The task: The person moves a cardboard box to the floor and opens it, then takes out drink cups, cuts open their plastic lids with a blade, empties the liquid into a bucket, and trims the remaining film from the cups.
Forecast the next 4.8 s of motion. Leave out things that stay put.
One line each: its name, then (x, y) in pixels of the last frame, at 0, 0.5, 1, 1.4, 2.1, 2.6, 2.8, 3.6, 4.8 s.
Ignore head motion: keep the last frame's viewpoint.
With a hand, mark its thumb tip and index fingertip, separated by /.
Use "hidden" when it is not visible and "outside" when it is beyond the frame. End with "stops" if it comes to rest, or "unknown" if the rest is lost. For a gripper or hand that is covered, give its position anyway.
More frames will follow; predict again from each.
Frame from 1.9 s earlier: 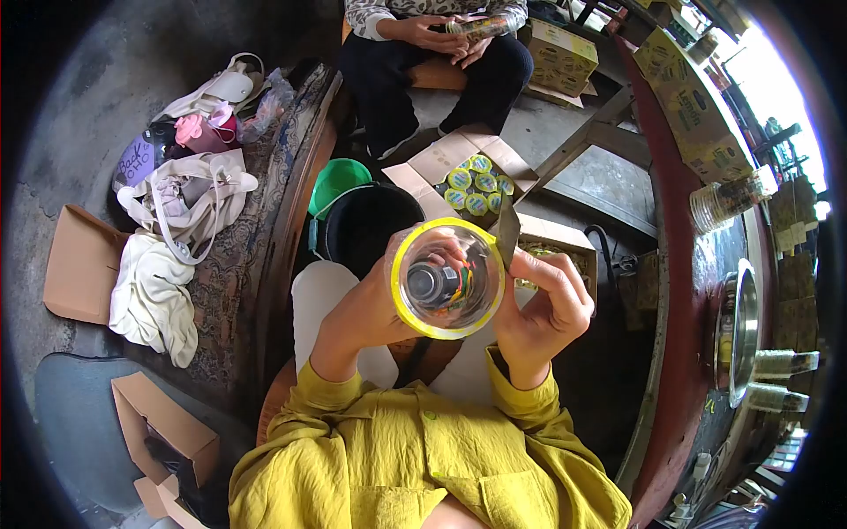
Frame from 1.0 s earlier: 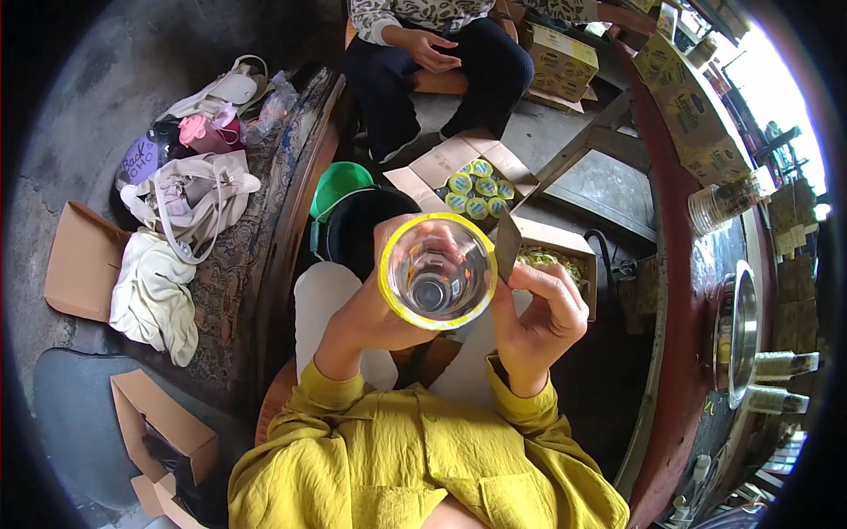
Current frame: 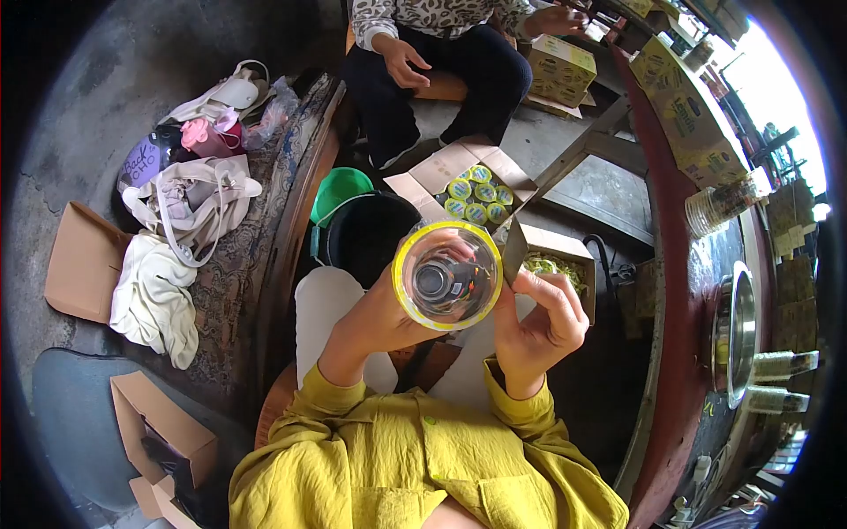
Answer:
clear plastic cup with yellow rim: (447, 275) (448, 276) (449, 284) (448, 293) (443, 302) (438, 297) (443, 303) (443, 274) (449, 307)
flat metal blade: (513, 251) (523, 253) (523, 260) (520, 265) (512, 263) (506, 280) (509, 276) (507, 278) (507, 265)
left hand: (468, 325)/(458, 240) (467, 326)/(458, 235) (467, 334)/(463, 246) (460, 342)/(464, 254) (459, 358)/(470, 270) (459, 352)/(463, 268) (458, 359)/(469, 277) (463, 327)/(445, 234) (463, 359)/(468, 275)
right hand: (501, 279)/(517, 269) (500, 282)/(520, 275) (498, 288)/(517, 281) (497, 291)/(517, 284) (491, 288)/(509, 280) (487, 302)/(504, 295) (490, 298)/(507, 290) (491, 296)/(507, 294) (496, 289)/(509, 277)

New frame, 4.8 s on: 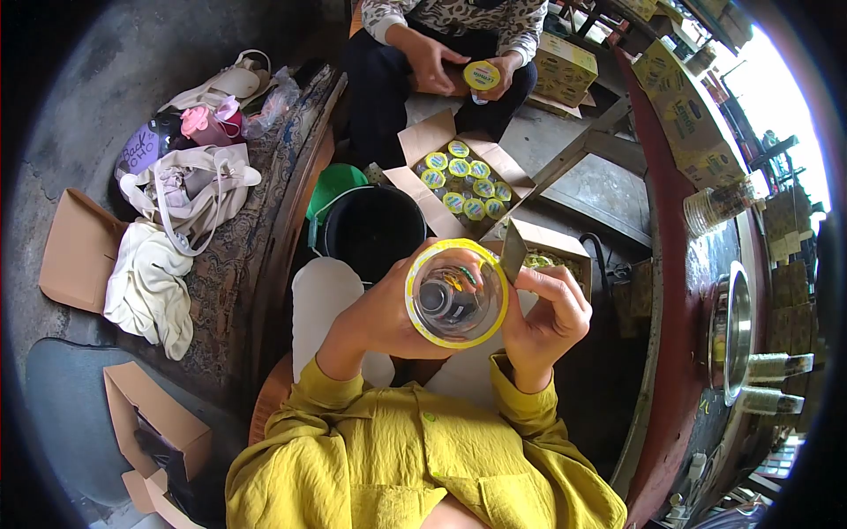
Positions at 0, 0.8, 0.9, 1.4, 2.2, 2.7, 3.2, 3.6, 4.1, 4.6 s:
clear plastic cup with yellow rim: (455, 294) (443, 267) (446, 270) (443, 276) (436, 258) (446, 265) (448, 267) (433, 257) (440, 264) (448, 271)
flat metal blade: (513, 253) (504, 252) (504, 253) (501, 257) (501, 264) (509, 256) (520, 254) (496, 271) (508, 262) (521, 246)
left hand: (467, 347)/(475, 262) (472, 304)/(452, 232) (470, 304)/(459, 238) (466, 317)/(457, 247) (465, 298)/(443, 223) (472, 301)/(451, 229) (472, 309)/(451, 230) (467, 296)/(435, 220) (471, 305)/(443, 226) (474, 320)/(456, 236)
right hand: (502, 277)/(516, 264) (496, 276)/(507, 271) (497, 274)/(509, 269) (496, 277)/(508, 272) (488, 284)/(503, 281) (491, 278)/(508, 273) (497, 275)/(516, 270) (490, 291)/(499, 287) (486, 282)/(504, 280) (493, 274)/(514, 268)

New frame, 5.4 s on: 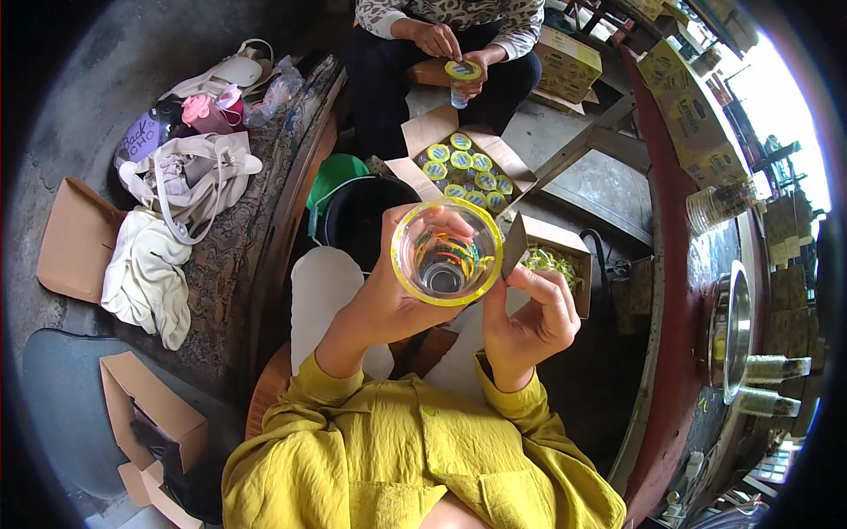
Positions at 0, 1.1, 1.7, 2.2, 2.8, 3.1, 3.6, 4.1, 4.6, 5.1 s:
clear plastic cup with yellow rim: (446, 254) (454, 268) (458, 279) (448, 258) (452, 247) (449, 247) (456, 251) (465, 266) (460, 256) (464, 252)
flat metal blade: (513, 246) (521, 239) (518, 240) (521, 248) (525, 256) (518, 257) (523, 251) (532, 228) (529, 260) (525, 244)
left hand: (475, 300)/(442, 208) (483, 311)/(455, 223) (477, 329)/(473, 232) (469, 308)/(447, 218) (469, 299)/(447, 201) (468, 295)/(440, 199) (476, 300)/(443, 210) (472, 315)/(461, 226) (474, 310)/(459, 215) (476, 300)/(460, 213)
right hand: (493, 269)/(512, 264) (500, 263)/(518, 257) (499, 262)/(517, 254) (495, 269)/(518, 263) (497, 271)/(521, 271) (493, 275)/(513, 273) (498, 269)/(516, 268) (505, 256)/(525, 250) (502, 282)/(525, 280) (504, 265)/(523, 261)

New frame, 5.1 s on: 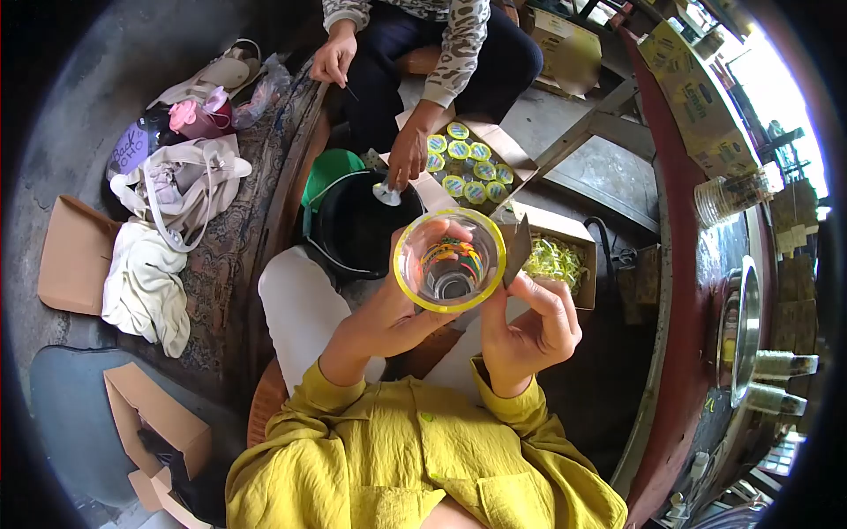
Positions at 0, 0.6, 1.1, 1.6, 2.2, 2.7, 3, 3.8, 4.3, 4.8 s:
clear plastic cup with yellow rim: (450, 261) (451, 256) (451, 253) (425, 229) (413, 219) (417, 232) (415, 232) (418, 238) (426, 237) (431, 242)
flat metal blade: (517, 251) (520, 229) (502, 214) (501, 225) (471, 251) (464, 247) (458, 237) (496, 230) (494, 240) (507, 237)
left hand: (465, 312)/(444, 217) (459, 309)/(456, 223) (466, 294)/(464, 218) (453, 281)/(425, 184) (437, 272)/(400, 184) (445, 279)/(404, 197) (442, 276)/(400, 201) (446, 283)/(406, 201) (451, 285)/(410, 207) (454, 287)/(413, 205)
right hand: (495, 275)/(515, 271) (499, 258)/(517, 249) (494, 237)/(508, 227) (480, 248)/(499, 239) (462, 266)/(472, 258) (469, 265)/(475, 262) (468, 255)/(473, 250) (483, 255)/(497, 250) (477, 259)/(488, 253) (488, 262)/(503, 260)

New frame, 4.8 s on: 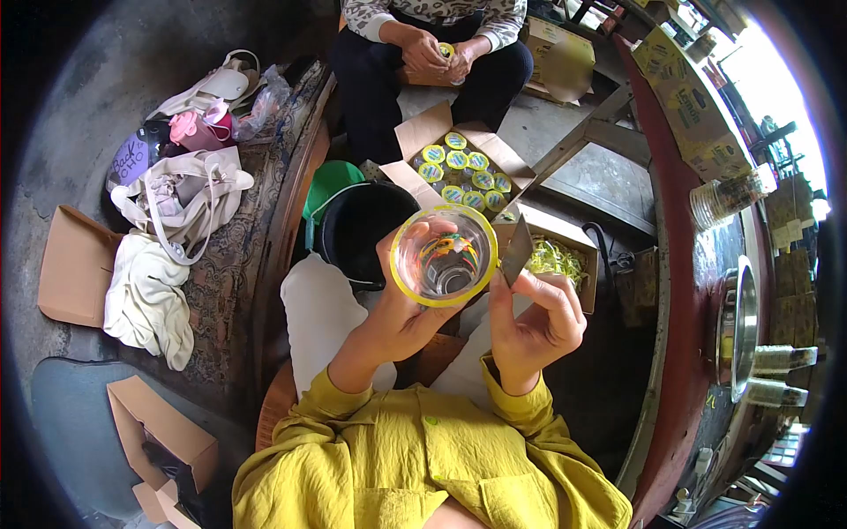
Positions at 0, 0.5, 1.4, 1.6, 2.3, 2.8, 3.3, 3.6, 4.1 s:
clear plastic cup with yellow rim: (443, 257) (454, 269) (456, 261) (456, 264) (455, 260) (459, 274) (457, 285) (449, 275) (461, 293)
left hand: (466, 298)/(426, 221) (469, 312)/(437, 235) (475, 307)/(440, 224) (473, 311)/(444, 230) (469, 309)/(450, 221) (464, 318)/(456, 240) (481, 336)/(470, 251) (474, 323)/(456, 241) (476, 338)/(471, 259)

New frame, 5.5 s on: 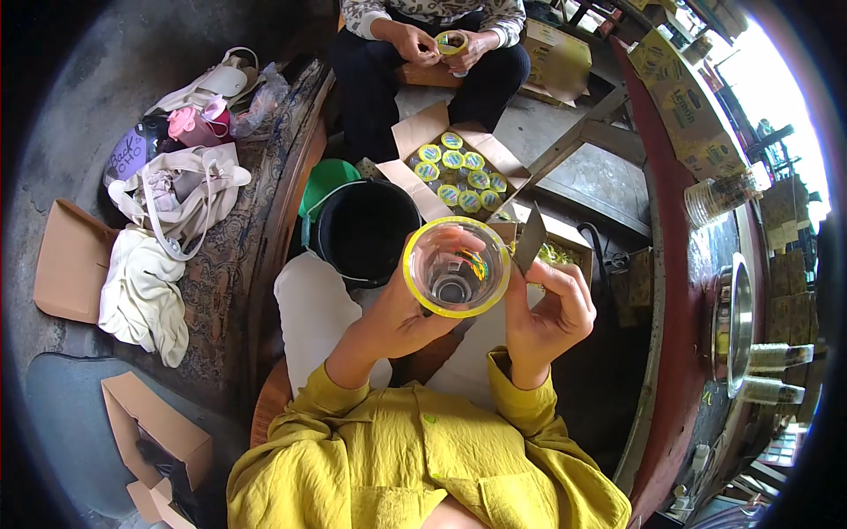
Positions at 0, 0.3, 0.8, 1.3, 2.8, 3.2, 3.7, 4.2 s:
clear plastic cup with yellow rim: (455, 267) (451, 264) (457, 275) (446, 261) (405, 208) (402, 211) (403, 212) (394, 207)
flat metal blade: (529, 239) (515, 262) (526, 249) (537, 257) hidden hidden hidden hidden
stainless steel bowl: (733, 325) (733, 325) (733, 325) (733, 325) (729, 309) (732, 313) (734, 323) (731, 325)
left hand: (471, 318)/(459, 231) (478, 315)/(461, 231) (480, 321)/(470, 243) (438, 290)/(445, 214) (412, 212)/(398, 180) (409, 211)/(396, 183) (411, 214)/(399, 187) (384, 197)/(394, 193)
right hand: (510, 265)/(529, 257) (499, 281)/(516, 279) (506, 274)/(524, 269) (515, 276)/(534, 273) (723, 316)/(732, 311) (732, 323)/(740, 306) (748, 329)/(756, 312) (759, 322)/(769, 307)

